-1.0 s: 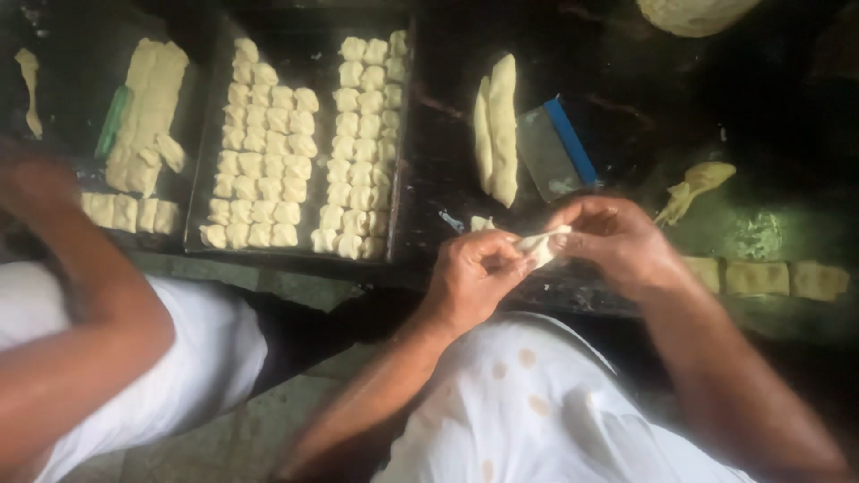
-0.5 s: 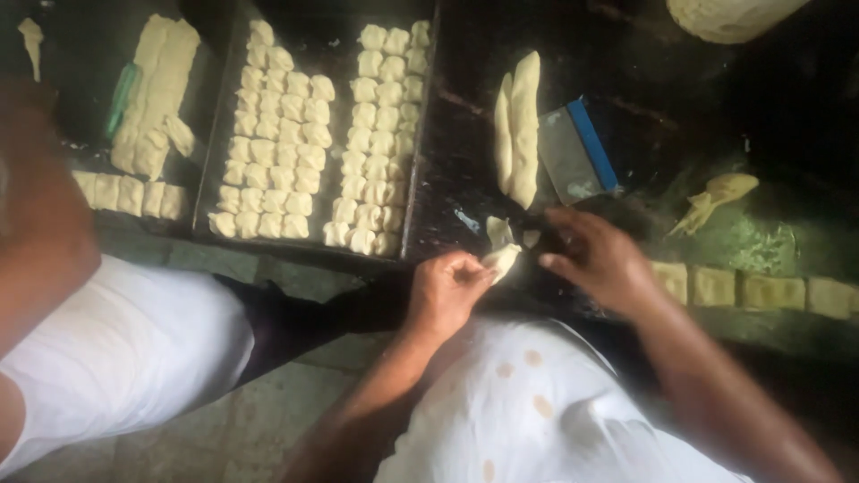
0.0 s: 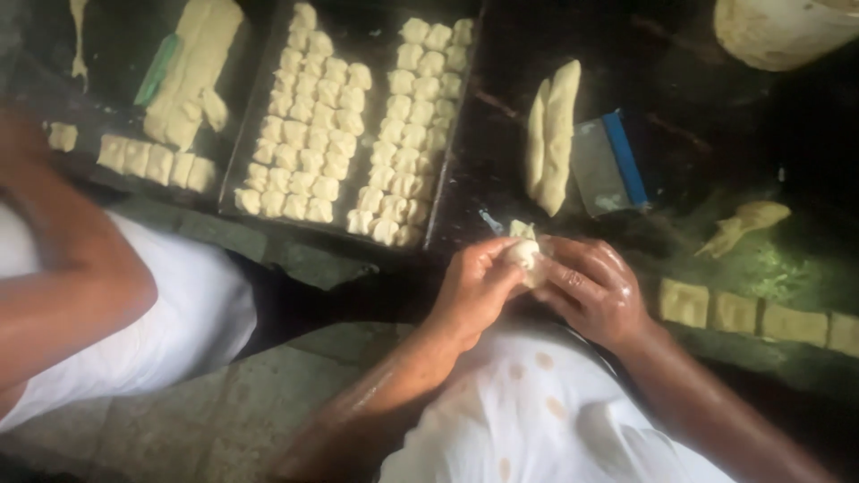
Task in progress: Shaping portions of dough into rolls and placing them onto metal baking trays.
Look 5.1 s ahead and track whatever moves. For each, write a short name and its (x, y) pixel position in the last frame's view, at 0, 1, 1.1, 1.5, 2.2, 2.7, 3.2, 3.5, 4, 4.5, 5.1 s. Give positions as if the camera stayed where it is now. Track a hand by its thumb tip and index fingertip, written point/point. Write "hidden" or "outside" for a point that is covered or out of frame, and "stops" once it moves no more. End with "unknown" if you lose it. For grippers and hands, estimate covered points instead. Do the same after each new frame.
pale dough portion: (525, 256) (508, 224) (507, 220) (484, 120) (434, 19) (401, 18) stops
pale dough portion: (685, 303) (685, 303) (685, 303) (685, 303) (685, 303) (685, 303) (673, 301) (609, 278) (627, 294) (657, 300) (571, 269)
left hand: (527, 266)/(540, 251) (431, 257)/(424, 231) (419, 264)/(414, 238) (401, 269)/(401, 247) (380, 261)/(378, 249) (405, 252)/(406, 237) (529, 283)/(532, 266) (585, 292)/(595, 275) (586, 284)/(589, 267) (625, 316)/(610, 271) (555, 263)/(557, 242)
right hand: (544, 284)/(541, 260) (529, 228)/(524, 206) (531, 212)/(527, 192) (505, 122)/(508, 105) outside (701, 80)/(712, 80) (675, 322)/(685, 313) (609, 289)/(596, 251) (594, 321)/(608, 302) (623, 283)/(623, 271) (586, 318)/(582, 302)

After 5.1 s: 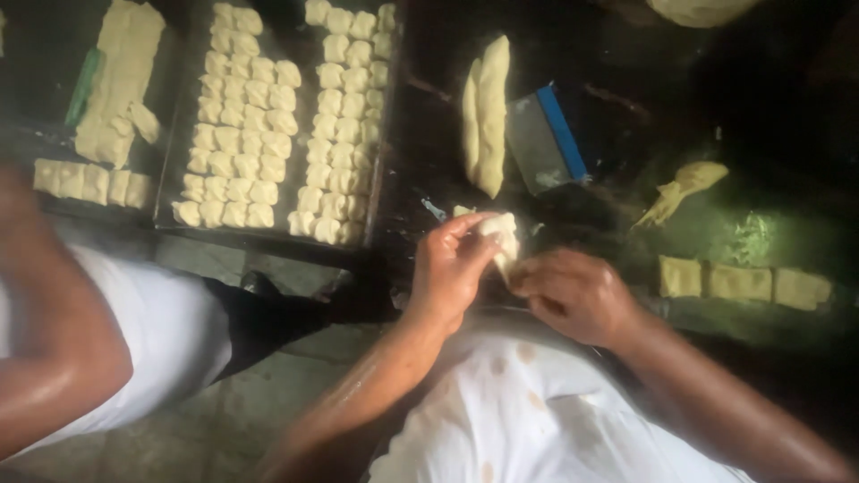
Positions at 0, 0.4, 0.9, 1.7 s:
pale dough portion: (501, 240) (463, 229) (399, 250) (361, 16)
left hand: (501, 239)/(503, 219) (464, 230)/(468, 212) (430, 253)/(428, 225) (299, 271)/(294, 257)
right hand: (535, 291)/(528, 275) (511, 273)/(509, 216) (441, 234)/(417, 204) (405, 28)/(389, 12)

